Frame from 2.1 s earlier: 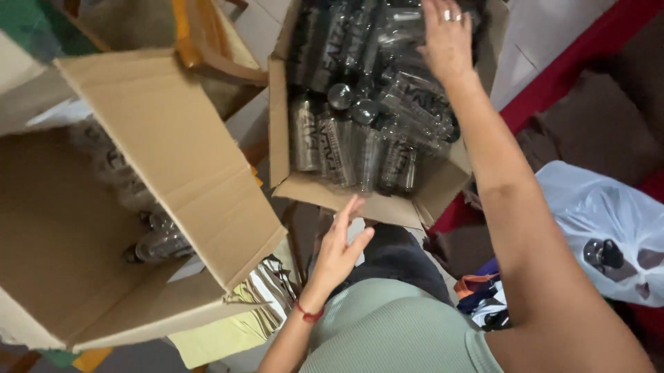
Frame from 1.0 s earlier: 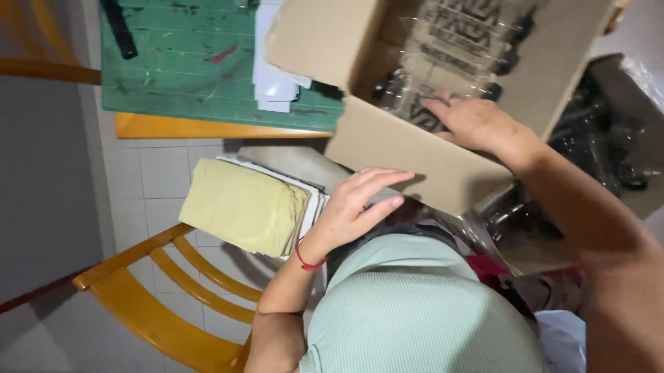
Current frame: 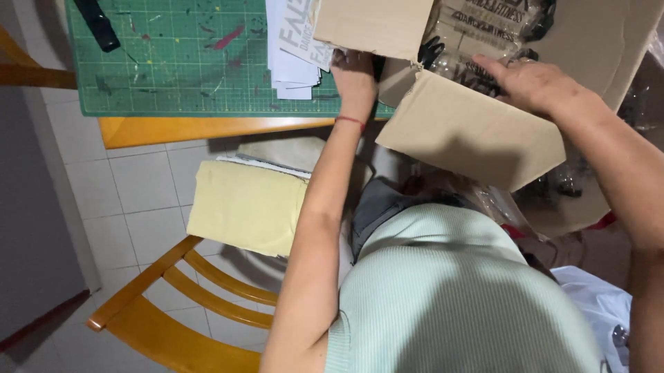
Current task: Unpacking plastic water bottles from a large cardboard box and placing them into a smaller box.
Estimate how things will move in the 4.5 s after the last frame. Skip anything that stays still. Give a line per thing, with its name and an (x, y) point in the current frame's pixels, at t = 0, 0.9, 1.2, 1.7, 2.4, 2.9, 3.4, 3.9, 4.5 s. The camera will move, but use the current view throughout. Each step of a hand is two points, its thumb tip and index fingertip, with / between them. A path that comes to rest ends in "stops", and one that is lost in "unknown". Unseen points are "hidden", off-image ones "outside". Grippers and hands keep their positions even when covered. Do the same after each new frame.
clear bottle with black cap: (477, 73) (477, 73) (477, 73) (482, 68) outside outside outside outside (647, 151)
clear bottle with black cap: hidden hidden hidden hidden (519, 79) (473, 103) (468, 95) outside (639, 164)
left hand: (365, 74)/(362, 56) (378, 58)/(362, 60) (369, 85)/(365, 77) (469, 57)/(474, 43) outside outside outside outside (645, 186)/(639, 141)
right hand: (505, 93)/(474, 57) (491, 100)/(474, 53) (489, 97)/(476, 49) (489, 97)/(486, 54) (517, 37)/outside (454, 93)/(452, 95) (423, 100)/(425, 86) outside (654, 183)/(644, 176)

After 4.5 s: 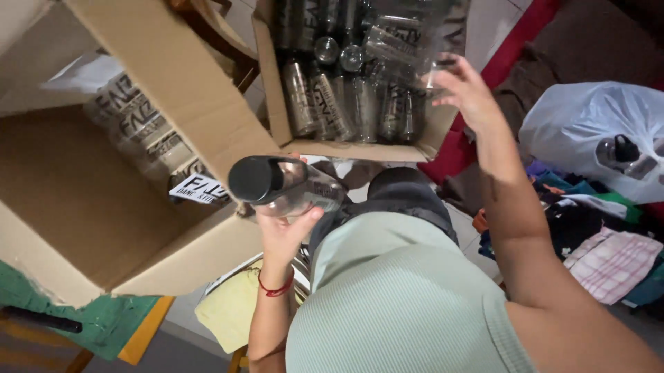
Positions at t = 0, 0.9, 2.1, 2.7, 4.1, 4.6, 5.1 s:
white FAIZA logo sticker: (199, 190) (199, 190) (199, 190) (199, 190) (199, 190) (216, 183) (86, 221)
clear bottle with black cap: (290, 186) (335, 123) (396, 65) (401, 106) hidden hidden hidden
clear bottle with black cap: (410, 64) (403, 44) hidden hidden hidden hidden hidden
left hand: (319, 210)/(286, 174) (348, 122)/(319, 110) (360, 159)/(334, 135) (356, 178)/(342, 158) (184, 316)/(171, 300) (134, 331)/(137, 308) (75, 317)/(22, 309)
right hand: (434, 73)/(438, 56) (376, 82)/(374, 60) (382, 62)/(406, 36) (380, 125)/(377, 91) (200, 147)/(203, 148) (231, 157)/(216, 140) (109, 194)/(113, 182)

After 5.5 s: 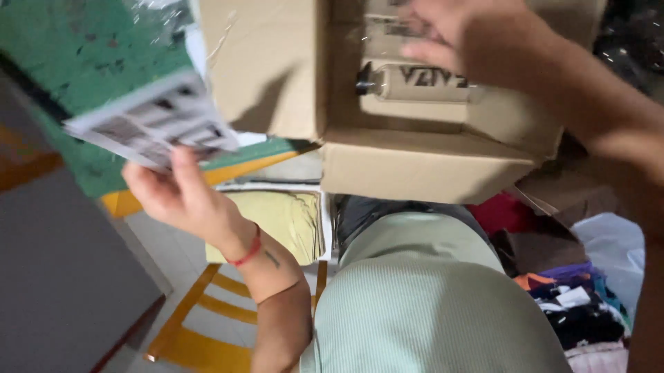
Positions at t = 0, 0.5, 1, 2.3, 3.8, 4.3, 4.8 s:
white FAIZA logo sticker: (154, 124) (185, 116) (185, 120) (185, 120) (185, 120) hidden hidden
clear bottle with black cap: (420, 81) (405, 87) (384, 63) (357, 157) (323, 270) (578, 265) (612, 214)
clear bottle with black cap: (405, 36) (405, 36) hidden (430, 15) (385, 149) outside outside
clear bottle with black cap: (430, 5) (430, 5) hidden hidden outside (659, 172) (514, 167)
left hand: (181, 150)/(165, 156) (182, 129)/(153, 130) (364, 182)/(298, 71) (312, 185)/(356, 73) (270, 303)/(341, 218) (573, 316)/(642, 144) (621, 208)/(637, 187)
right hand: (411, 53)/(413, 28) (417, 116)/(428, 69) (392, 128)/(419, 43) (430, 62)/outside (401, 5)/outside (661, 158)/(648, 151) (520, 176)/(517, 162)

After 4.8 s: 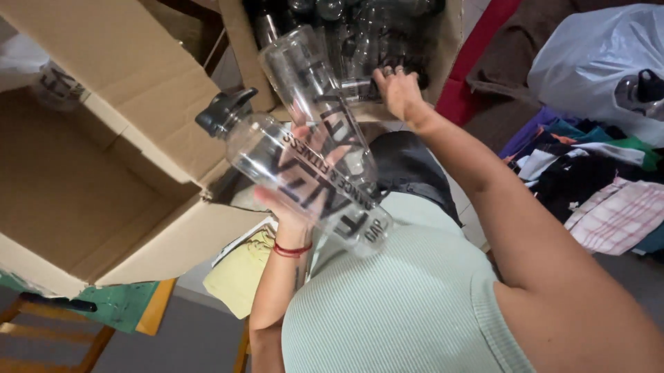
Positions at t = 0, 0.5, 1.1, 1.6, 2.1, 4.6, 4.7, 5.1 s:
clear bottle with black cap: (299, 176) (349, 103) (327, 103) (372, 71) (387, 57) (387, 57) (387, 57) hidden
clear bottle with black cap: (322, 109) (357, 69) (378, 71) hidden hidden hidden hidden hidden
clear bottle with black cap: (60, 85) (60, 85) (60, 85) (60, 85) (60, 85) hidden (364, 1) (367, 38)
left hand: (258, 193)/(303, 133) (332, 92)/(338, 63) (325, 91)/(323, 81) (358, 83)/(339, 72) (372, 96)/(353, 76) (251, 228)/(261, 219) (250, 230)/(258, 220) (245, 238)/(252, 230)
right hand: (391, 89)/(380, 78) (367, 91)/(359, 69) (390, 83)/(382, 39) (368, 71)/(371, 23) (399, 45)/outside unknown

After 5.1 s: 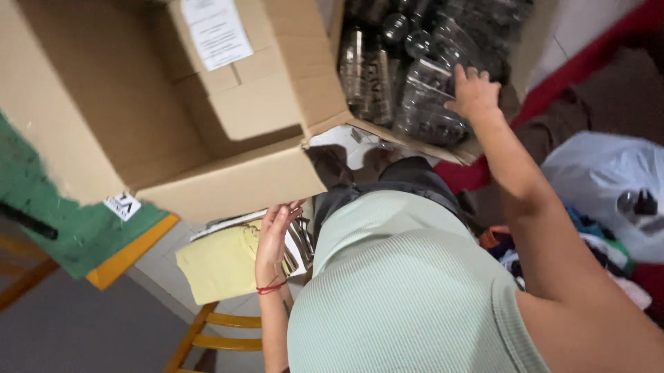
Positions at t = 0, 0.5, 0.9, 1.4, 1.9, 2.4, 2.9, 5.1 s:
open cardboard box with flaps: (192, 98) (192, 98) (202, 103) (232, 30) outside outside hidden hidden
white plastic bag of bottles: (610, 195) (610, 195) (610, 195) (610, 195) (610, 195) (610, 195) (635, 198) (416, 52)
left hand: (286, 209)/(292, 204) (278, 211)/(279, 213) (284, 215)/(292, 205) (271, 225)/(277, 209) (362, 226)/(367, 206) (381, 228)/(381, 213) (384, 224)/(383, 209) (251, 234)/(253, 225)
right hand: (445, 106)/(460, 64) (287, 70)/(325, 16) (318, 60)/(328, 50) unknown

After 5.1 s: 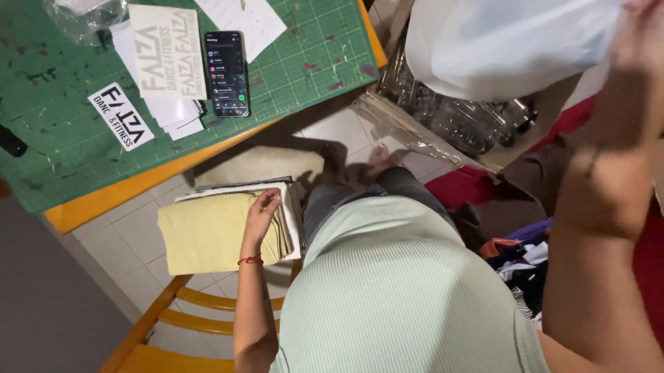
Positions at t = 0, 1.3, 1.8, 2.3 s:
white plastic bag of bottles: (514, 44) (485, 54) (474, 42) (460, 26)
clear bottle with black cap: (495, 104) (495, 104) (495, 104) (500, 117)
left hand: (282, 195)/(280, 188) (495, 69)/(518, 18) (443, 48)/(452, 42) (569, 21)/outside

